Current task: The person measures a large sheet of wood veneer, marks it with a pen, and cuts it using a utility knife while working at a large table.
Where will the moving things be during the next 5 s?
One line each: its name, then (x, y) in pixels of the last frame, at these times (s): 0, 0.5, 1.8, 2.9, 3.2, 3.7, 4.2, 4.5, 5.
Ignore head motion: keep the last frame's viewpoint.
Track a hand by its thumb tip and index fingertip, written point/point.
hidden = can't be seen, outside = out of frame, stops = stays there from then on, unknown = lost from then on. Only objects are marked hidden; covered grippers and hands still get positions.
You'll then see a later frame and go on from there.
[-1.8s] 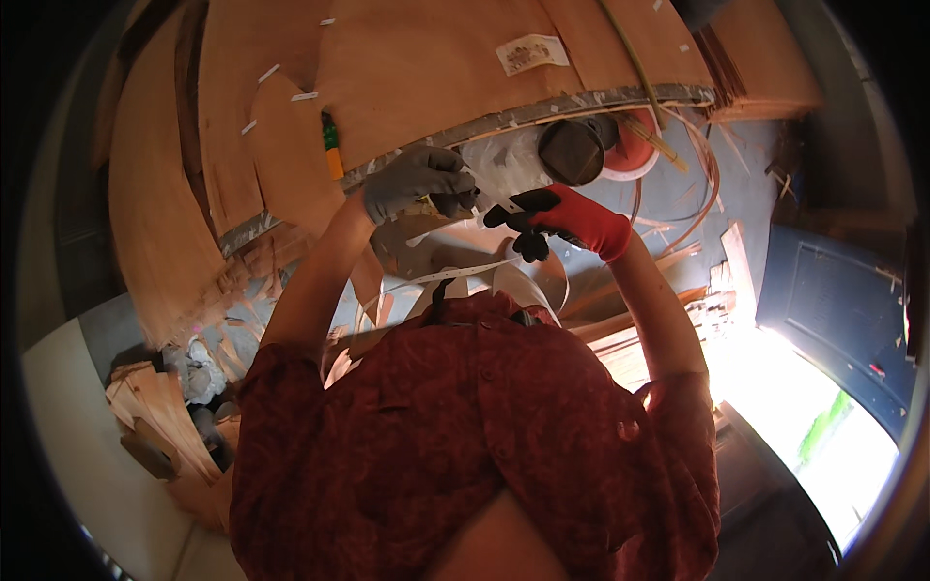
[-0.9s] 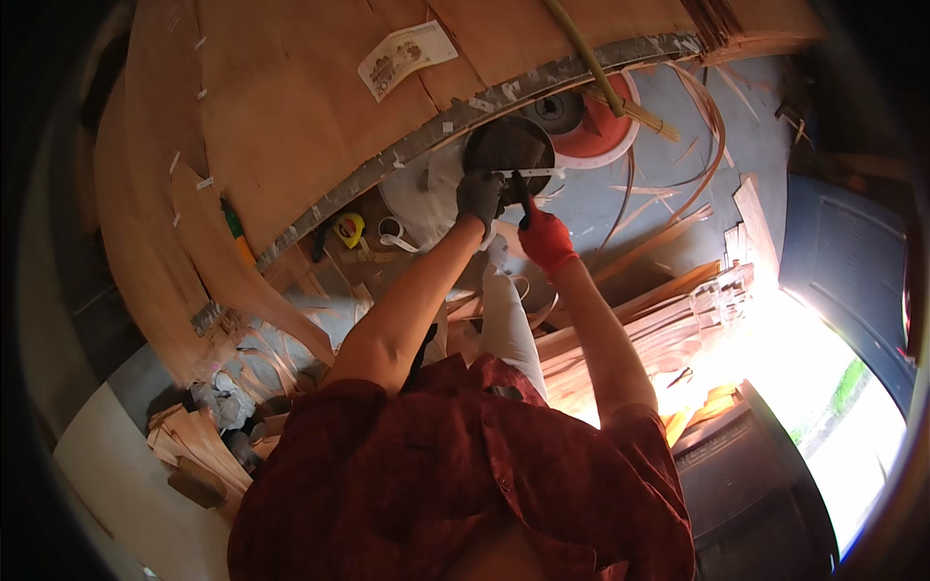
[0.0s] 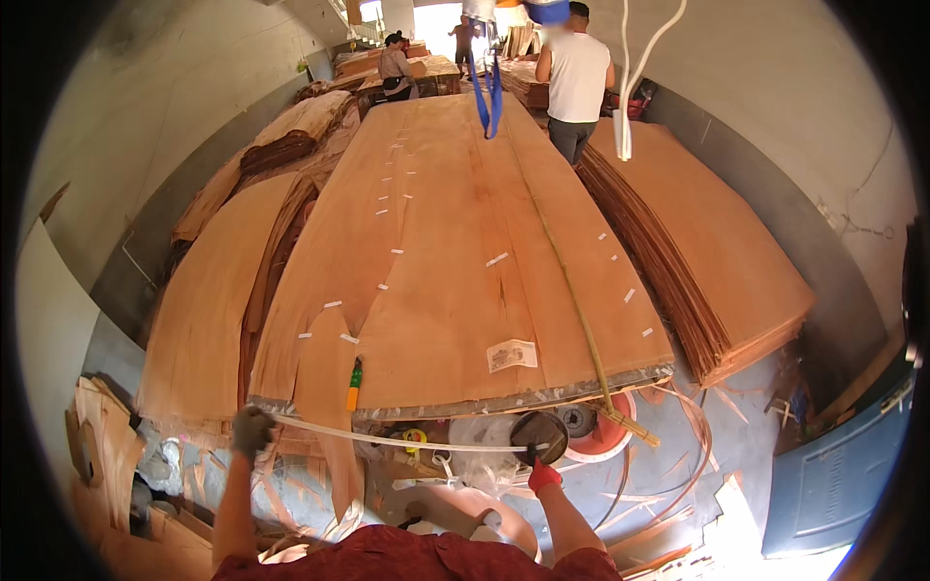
white paper tape strip: (392, 442) (310, 462) (255, 416) (260, 416) (257, 409) (269, 379) (295, 388) (310, 378) (329, 385)
green and yellow utility knife: (355, 385) (355, 385) (355, 385) (355, 385) (355, 385) (355, 385) (355, 385) (360, 384) (370, 374)
left hand: (274, 423)/(274, 428) (221, 458)/(223, 461) (250, 421)/(262, 389) (256, 416)/(262, 421) (239, 405)/(240, 411) (212, 355)/(216, 355) (314, 378)/(324, 381) (317, 375)/(319, 381) (332, 387)/(336, 389)
right hand: (532, 471)/(537, 457) (444, 464)/(449, 458) (265, 427)/(270, 426) (262, 413)/(261, 404) (280, 413)/(281, 406) (330, 387)/(338, 378) (329, 381)/(336, 372) (353, 404)/(370, 385) (371, 389)/(391, 375)

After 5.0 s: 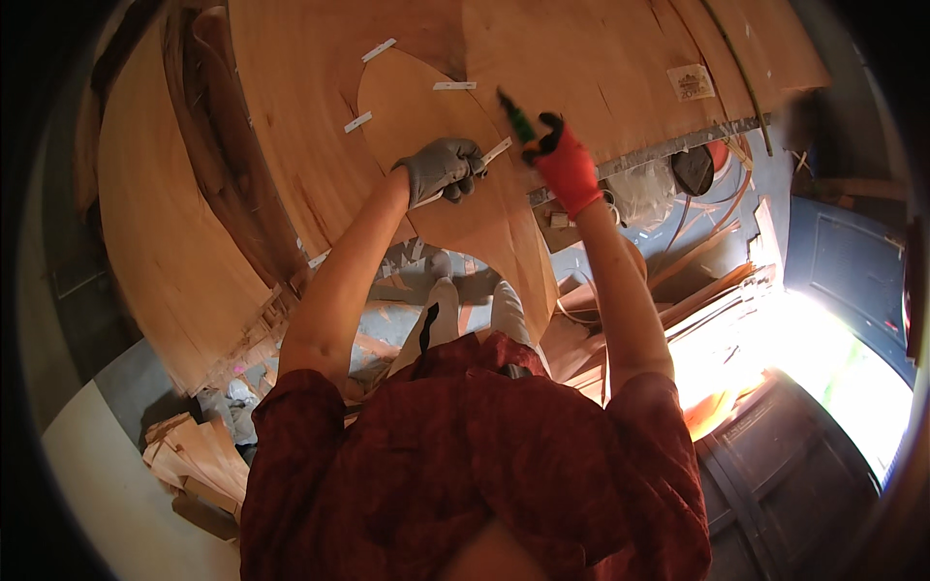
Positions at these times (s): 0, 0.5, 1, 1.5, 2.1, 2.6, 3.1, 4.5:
white paper tape strip: (465, 168) (460, 183) (442, 208) (445, 208) (447, 209) (427, 217) (393, 238) (333, 270)
green and yellow utility knife: (519, 123) (543, 98) stops
left hand: (471, 169)/(482, 169) (469, 177)/(478, 182) (377, 235)/(379, 242) (383, 234)/(386, 238) (386, 234)/(387, 240) (387, 236)/(390, 240) (376, 241)/(379, 245) (324, 265)/(324, 271)
right hand: (531, 146)/(549, 115) (523, 148)/(526, 146) (531, 173)/(539, 163) (532, 177)/(535, 169) (531, 171)/(541, 159) (500, 219)/(504, 176) (419, 267)/(407, 225) (372, 291)/(343, 256)

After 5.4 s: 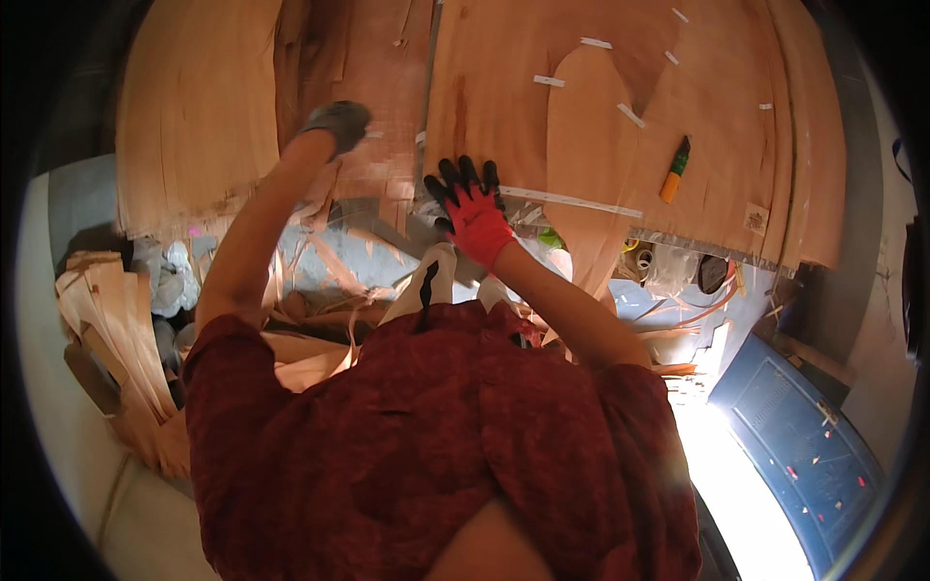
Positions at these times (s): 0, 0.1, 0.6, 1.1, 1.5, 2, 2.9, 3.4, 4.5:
white paper tape strip: (366, 135) (361, 121) (540, 136) (496, 139) (602, 165) (599, 173) (580, 94) (577, 102) (558, 112)
left hand: (356, 139)/(351, 141) (352, 126)/(348, 129) (536, 135)/(531, 142) (490, 138)/(486, 145) (597, 165)/(593, 173) (612, 174)/(609, 178) (629, 84)/(624, 92) (637, 89)/(631, 99) (616, 90)/(611, 99)
right hand: (442, 226)/(431, 184) (444, 221)/(437, 177) (528, 172)/(562, 140) (526, 178)/(527, 152) (615, 209)/(640, 188) (602, 202)/(615, 179) (609, 196)/(618, 171) (619, 120)/(631, 101) (597, 116)/(618, 89)

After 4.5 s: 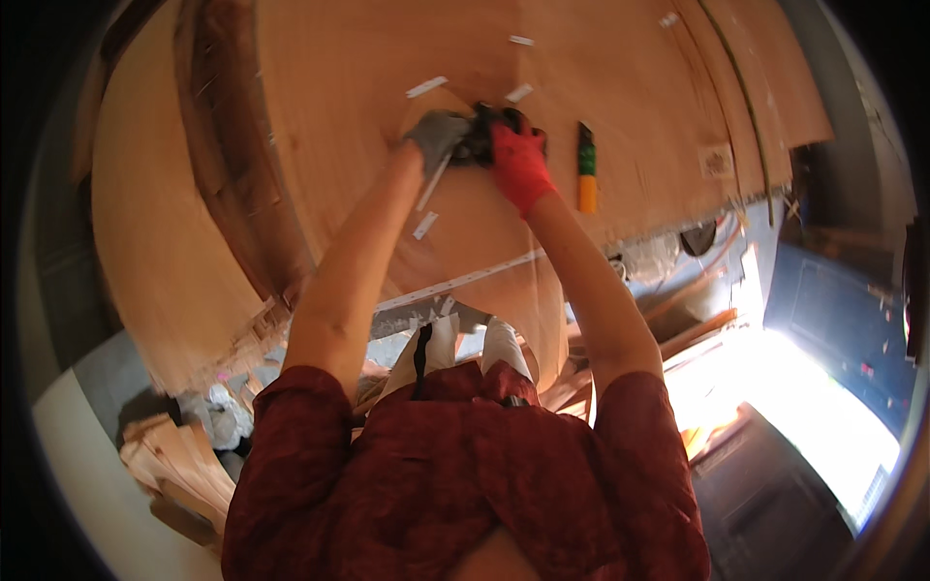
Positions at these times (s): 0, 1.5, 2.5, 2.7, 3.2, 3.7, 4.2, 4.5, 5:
white paper tape strip: (434, 180) (611, 185) (570, 80) (577, 77) (591, 72) (630, 97) (637, 89) stops
left hand: (479, 121)/(481, 132) (602, 177)/(595, 183) (570, 84)/(570, 79) (559, 81)/(557, 84) (579, 81)/(571, 88) (617, 84)/(611, 89) (518, 119)/(512, 128) (430, 216)/(430, 217) (466, 277)/(465, 271)
right hand: (480, 155)/(486, 114) (614, 196)/(614, 174) (579, 96)/(580, 70) (579, 98)/(576, 72) (637, 107)/(664, 74) (625, 116)/(630, 87) (671, 124)/(675, 102) (717, 174)/(751, 163) (723, 182)/(718, 162)

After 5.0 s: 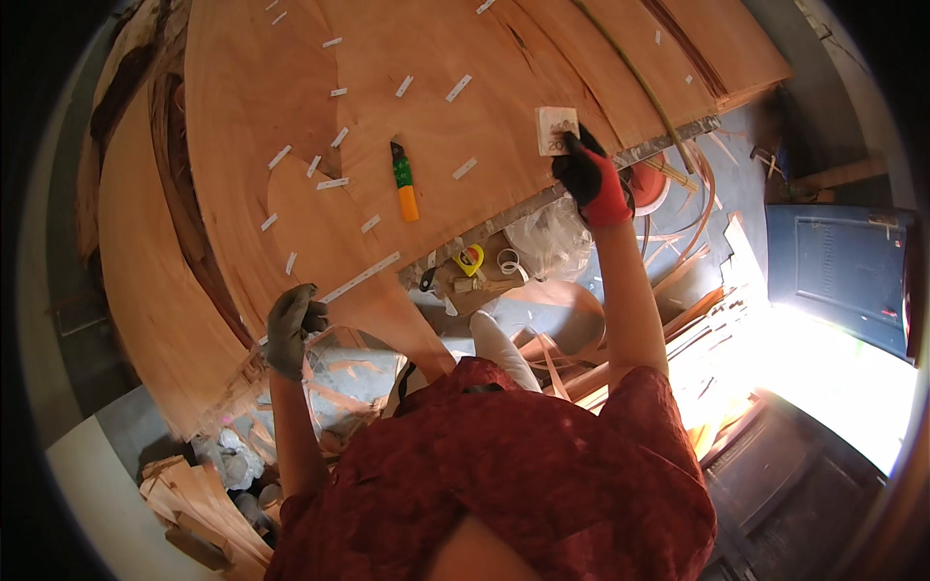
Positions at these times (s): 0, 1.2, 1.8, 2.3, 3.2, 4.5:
folded printed sandpaper: (558, 131) (637, 271) (632, 273) (631, 251) (689, 245) (781, 170)
left hand: (303, 295)/(312, 291) (534, 285)/(531, 289) (586, 255)/(582, 250) (589, 199)/(594, 180) (617, 223)/(628, 211) (763, 156)/(759, 154)
right hand: (572, 139)/(564, 121) (644, 276)/(643, 264) (640, 274)/(636, 267) (638, 256)/(638, 245) (694, 250)/(694, 239) (789, 175)/(785, 164)

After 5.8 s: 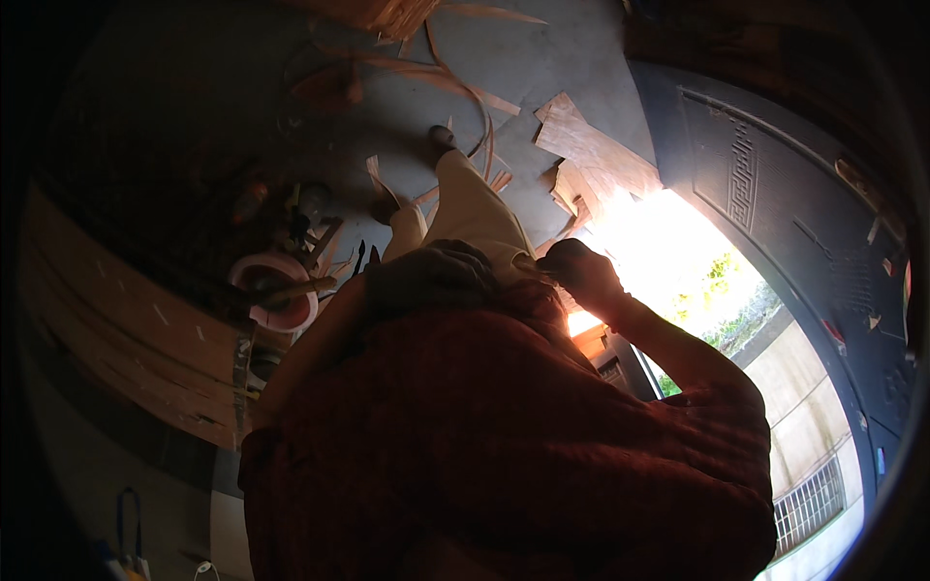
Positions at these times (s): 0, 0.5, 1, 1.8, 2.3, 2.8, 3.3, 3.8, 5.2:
folded printed sandpaper: (532, 267) (538, 258) (419, 105) (176, 173) (157, 150) (145, 215) (152, 234) (153, 224) (141, 229)
left hand: (472, 300)/(486, 294) (477, 292)/(492, 291) (381, 228)/(378, 207) (173, 233)/(171, 242) (165, 233)/(162, 245) (172, 242)/(167, 263) (181, 246)/(171, 259) (163, 245)/(161, 251) (152, 261)/(150, 251)
right hand: (555, 269)/(542, 265) (546, 258)/(543, 248) (432, 85)/(420, 79) (173, 150)/(171, 152) (155, 132)/(153, 134) (141, 201)/(140, 204) (143, 233)/(146, 231) (143, 219)/(147, 225) (137, 216)/(137, 210)

